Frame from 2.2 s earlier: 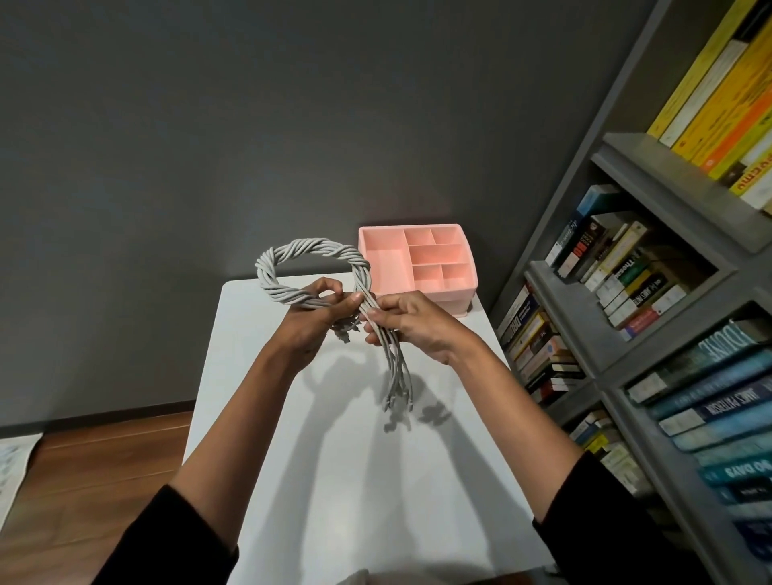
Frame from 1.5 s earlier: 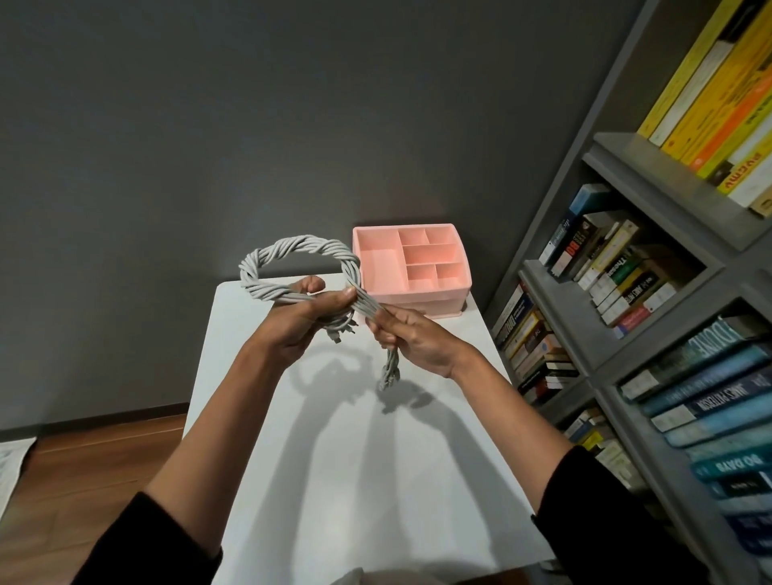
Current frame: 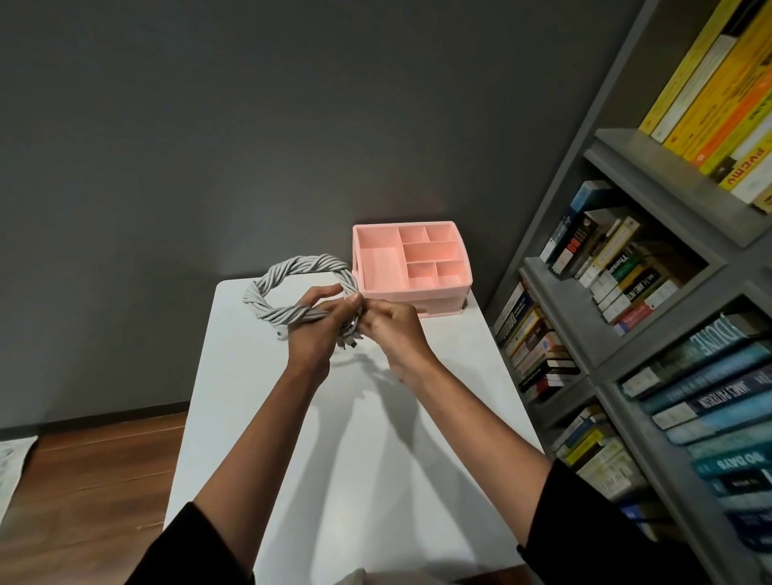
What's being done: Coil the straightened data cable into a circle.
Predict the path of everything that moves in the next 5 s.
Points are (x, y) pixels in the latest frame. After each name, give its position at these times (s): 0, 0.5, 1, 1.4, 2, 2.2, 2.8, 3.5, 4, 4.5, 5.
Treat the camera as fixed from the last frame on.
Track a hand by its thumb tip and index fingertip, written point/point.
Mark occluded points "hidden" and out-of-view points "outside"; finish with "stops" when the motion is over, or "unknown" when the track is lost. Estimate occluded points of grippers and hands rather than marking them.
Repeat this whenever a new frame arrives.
bundle of twisted light grey data cables: (306, 296) (318, 300) (318, 301) (341, 291) (343, 274) (352, 272) (359, 278) (361, 292) (363, 294) (356, 291) (347, 287)
left hand: (357, 298)/(345, 293) (328, 278)/(349, 291) (316, 286)/(327, 292) (332, 281)/(338, 290) (309, 273)/(316, 266) (319, 271)/(333, 263) (325, 261)/(333, 273) (323, 261)/(327, 278) (359, 287)/(352, 285) (321, 269)/(334, 274) (312, 275)/(323, 274)
right hand: (354, 312)/(342, 310) (352, 306)/(356, 297) (351, 308)/(366, 295) (372, 297)/(391, 285) (368, 298)/(372, 275) (373, 299)/(374, 277) (392, 303)/(380, 286) (399, 315)/(388, 324) (400, 302)/(386, 310) (366, 296)/(378, 274) (360, 296)/(388, 276)

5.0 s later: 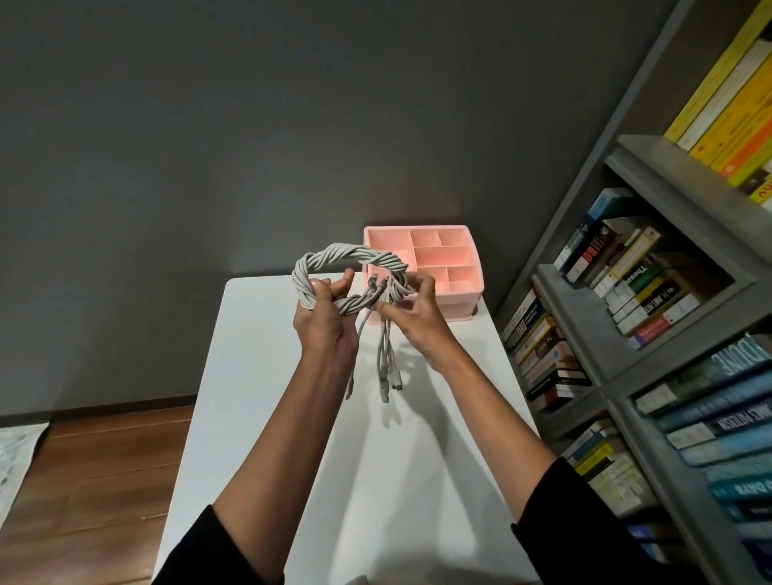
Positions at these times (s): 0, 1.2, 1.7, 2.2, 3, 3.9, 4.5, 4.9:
bundle of twisted light grey data cables: (357, 292) (343, 287) (327, 293) (312, 308) (320, 311) (327, 315) (332, 315) (358, 343)
left hand: (322, 278)/(333, 278) (356, 300)/(356, 293) (339, 301)/(343, 322) (354, 308)/(338, 330) (365, 321)/(338, 326) (370, 324)/(340, 326) (373, 333)/(347, 331) (389, 379)/(365, 364)
right hand: (370, 302)/(398, 282) (357, 311)/(358, 320) (350, 301)/(346, 324) (344, 319)/(346, 346) (371, 292)/(368, 310) (378, 302)/(380, 299) (365, 301)/(355, 294) (340, 285)/(343, 315)

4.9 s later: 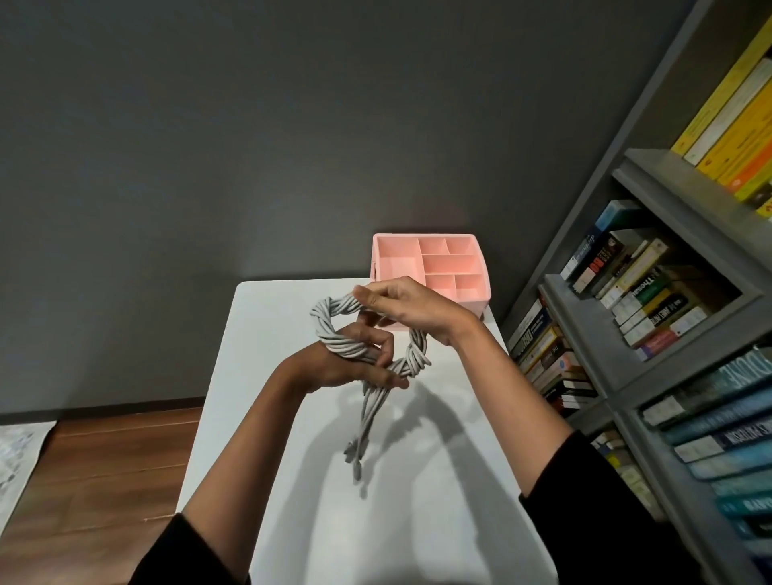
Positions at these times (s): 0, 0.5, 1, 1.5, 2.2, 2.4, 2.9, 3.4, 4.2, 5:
bundle of twisted light grey data cables: (368, 346) (377, 315) (392, 356) (384, 337) (369, 318) (354, 303) (328, 291) (324, 297) (342, 294) (352, 297)
left hand: (398, 382)/(374, 367) (393, 350)/(361, 337) (397, 392)/(374, 370) (391, 351)/(370, 345) (387, 343)/(357, 345) (374, 328)/(350, 330) (362, 314)/(338, 324) (355, 321)/(331, 325) (356, 296)/(377, 324) (336, 282)/(370, 310)
right hand: (352, 289)/(353, 318) (400, 250)/(415, 258) (362, 326)/(357, 313) (360, 284)/(394, 277) (347, 302)/(379, 253) (382, 299)/(399, 308) (344, 339)/(359, 343) (370, 312)/(366, 340) (361, 325)/(345, 345) (370, 321)/(365, 351)

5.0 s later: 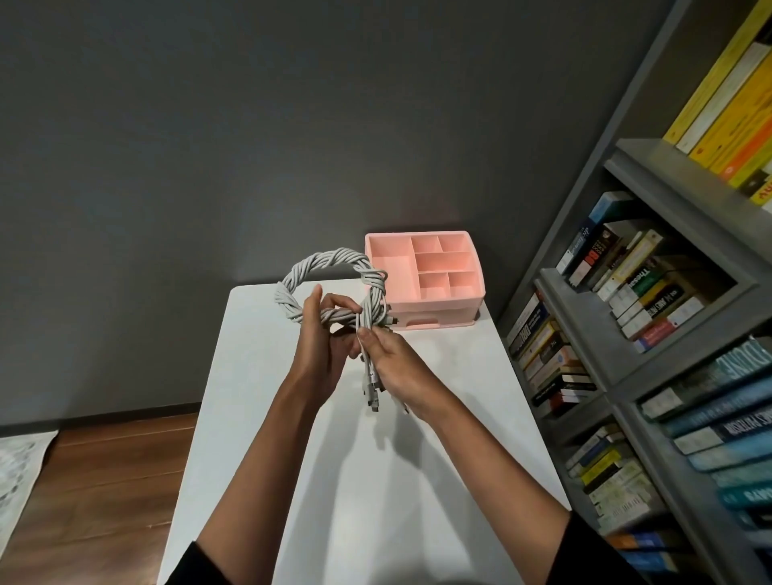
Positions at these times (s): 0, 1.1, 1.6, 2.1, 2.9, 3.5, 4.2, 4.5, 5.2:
bundle of twisted light grey data cables: (340, 300) (351, 293) (358, 302) (363, 315) (376, 342) (384, 336) (379, 363) (387, 359) (387, 366)
left hand: (324, 285)/(358, 313) (344, 303)/(349, 308) (355, 322)/(362, 325) (339, 331)/(344, 343) (363, 364)/(365, 363) (360, 333)/(375, 341) (356, 347)/(364, 351) (372, 340)/(375, 358) (352, 321)/(362, 361)
right hand: (359, 323)/(355, 355) (370, 329)/(365, 358) (371, 347)/(383, 344) (370, 337)/(369, 331) (367, 362)/(374, 355) (371, 355)/(376, 353) (357, 314)/(360, 316) (355, 293)/(374, 315) (360, 299)/(366, 332)

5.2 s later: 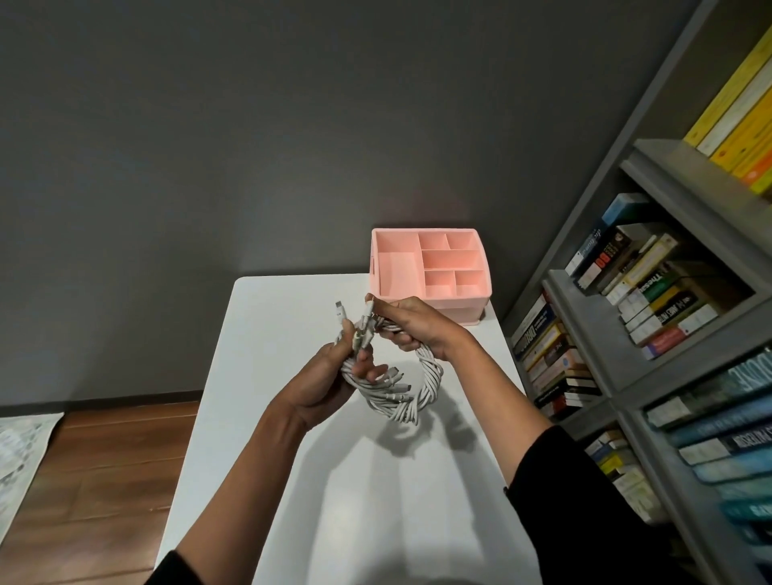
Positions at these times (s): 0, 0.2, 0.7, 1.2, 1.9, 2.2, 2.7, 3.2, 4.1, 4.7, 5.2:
bundle of twisted light grey data cables: (390, 364) (387, 361) (385, 364) (390, 371) (353, 314) (358, 328) (339, 338) (328, 329) (309, 323) (304, 320) (327, 327)
left hand: (355, 318)/(364, 360) (329, 307)/(355, 346) (343, 303)/(362, 343) (368, 325)/(379, 348) (317, 290)/(327, 315) (359, 317)/(351, 344) (297, 298)/(304, 337) (284, 292)/(289, 333) (264, 297)/(278, 329) (250, 290)/(268, 330) (298, 294)/(304, 329)
right hand: (364, 295)/(369, 330) (371, 288)/(362, 324) (355, 304)/(375, 314) (351, 309)/(378, 317) (372, 304)/(369, 313) (350, 346)/(359, 348) (353, 323)/(367, 320) (359, 322)/(362, 325) (368, 331)/(344, 334) (355, 336)/(360, 351) (341, 296)/(351, 275)

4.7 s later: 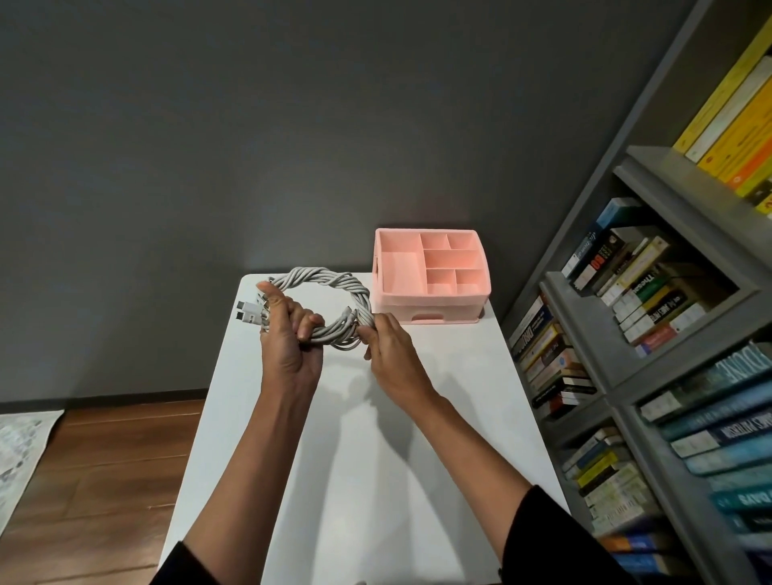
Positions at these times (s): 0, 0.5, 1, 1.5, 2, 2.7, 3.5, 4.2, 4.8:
bundle of twisted light grey data cables: (315, 308) (337, 315) (343, 311) (356, 315) (350, 298) (359, 330) (345, 311) (357, 316) (353, 327)
left hand: (266, 277)/(282, 314) (310, 281)/(316, 314) (321, 276)/(314, 307) (337, 289)/(333, 324) (321, 275)/(329, 299) (336, 314)/(332, 341) (306, 292)/(319, 335) (356, 302)/(355, 321) (336, 308)/(344, 323)
right hand: (362, 325)/(366, 340) (350, 286)/(359, 268) (356, 269)/(364, 299) (342, 264)/(372, 297) (371, 285)/(369, 296) (361, 306)/(387, 312) (361, 300)/(360, 307) (363, 308)/(372, 318) (350, 322)/(358, 331)

